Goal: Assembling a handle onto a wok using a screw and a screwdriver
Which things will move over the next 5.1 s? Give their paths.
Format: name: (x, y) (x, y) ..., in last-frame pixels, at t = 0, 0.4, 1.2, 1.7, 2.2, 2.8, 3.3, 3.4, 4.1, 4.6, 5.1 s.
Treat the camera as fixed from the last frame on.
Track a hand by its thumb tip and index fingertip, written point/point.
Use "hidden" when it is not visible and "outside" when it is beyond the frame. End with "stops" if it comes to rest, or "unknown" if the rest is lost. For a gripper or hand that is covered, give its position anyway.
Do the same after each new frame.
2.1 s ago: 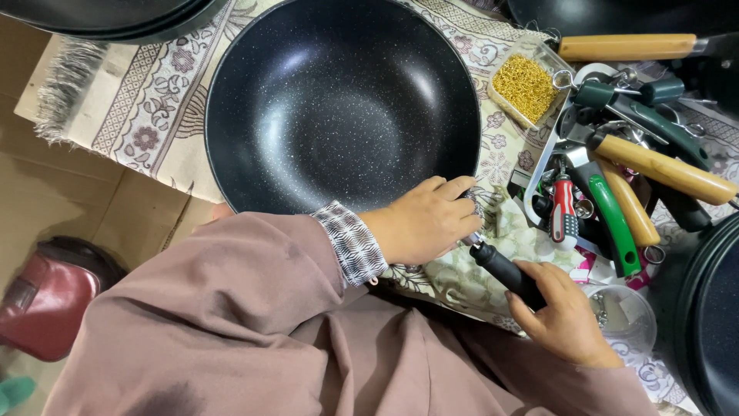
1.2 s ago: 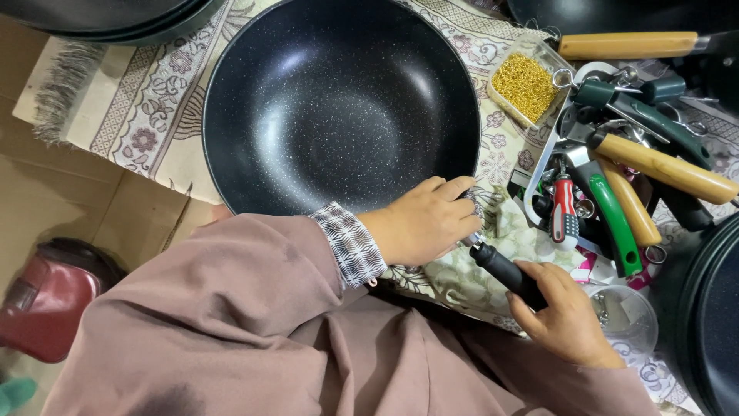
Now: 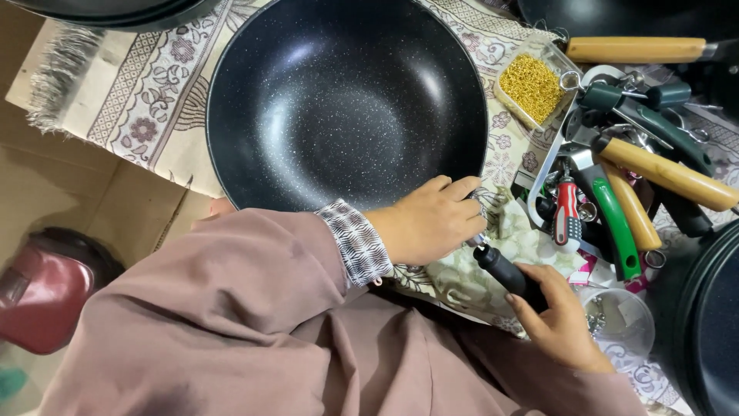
right hand: (511, 296)/(517, 266) (515, 297)/(515, 268) (511, 293)/(519, 266) (510, 293)/(521, 266) (511, 292)/(521, 265) (517, 295)/(529, 265) stops

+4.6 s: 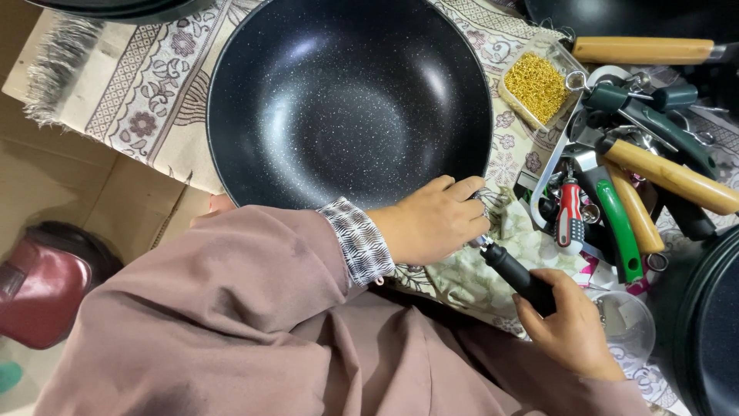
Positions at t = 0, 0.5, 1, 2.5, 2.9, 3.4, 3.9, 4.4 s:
black wok handle: (518, 278) (518, 277) (517, 279) (514, 280) (506, 281) (505, 282) (501, 282) (519, 277)
right hand: (520, 303)/(536, 272) (519, 301)/(531, 269) (518, 301)/(528, 269) (516, 298)/(521, 266) (511, 302)/(514, 266) (511, 301)/(512, 268) (508, 303)/(509, 269) (520, 298)/(526, 268)

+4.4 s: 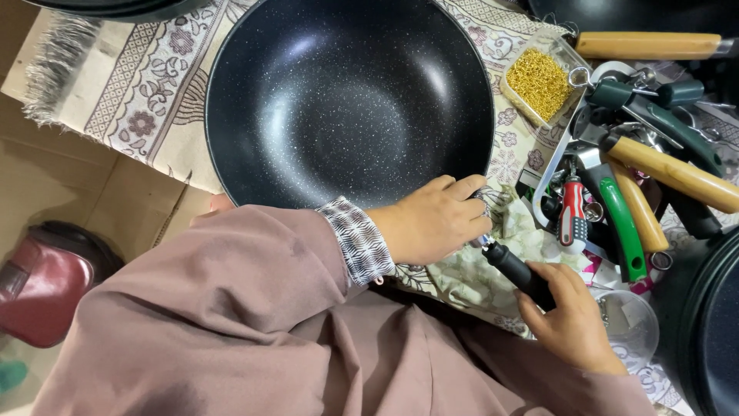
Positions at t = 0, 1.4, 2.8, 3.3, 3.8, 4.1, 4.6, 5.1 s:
black wok handle: (521, 275) (522, 271) (528, 270) (516, 268) (514, 269) (512, 270) (508, 271) (501, 272)
right hand: (522, 295)/(528, 266) (517, 287)/(531, 260) (512, 279)/(538, 256) (510, 281)/(519, 257) (505, 281)/(518, 257) (504, 281)/(517, 257) (502, 284)/(511, 257) (496, 286)/(503, 259)

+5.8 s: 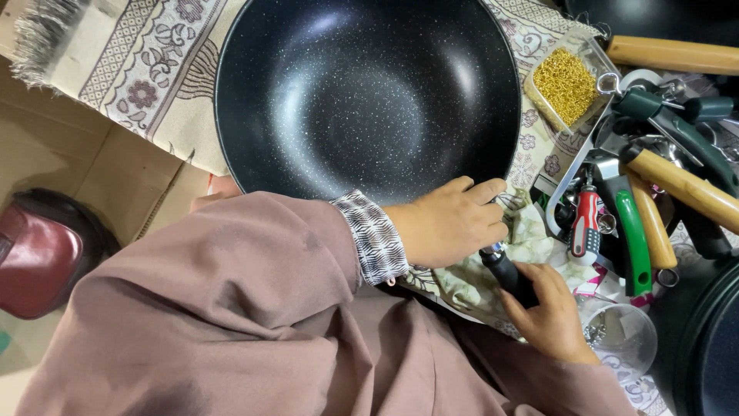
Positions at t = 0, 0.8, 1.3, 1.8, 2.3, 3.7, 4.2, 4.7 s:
black wok handle: (510, 278) (523, 278) (523, 279) (527, 283) (526, 279) (527, 284) stops
right hand: (503, 291)/(514, 264) (516, 292)/(528, 265) (515, 292)/(529, 264) (519, 297)/(530, 269) (523, 297)/(537, 263) (521, 304)/(533, 266) stops

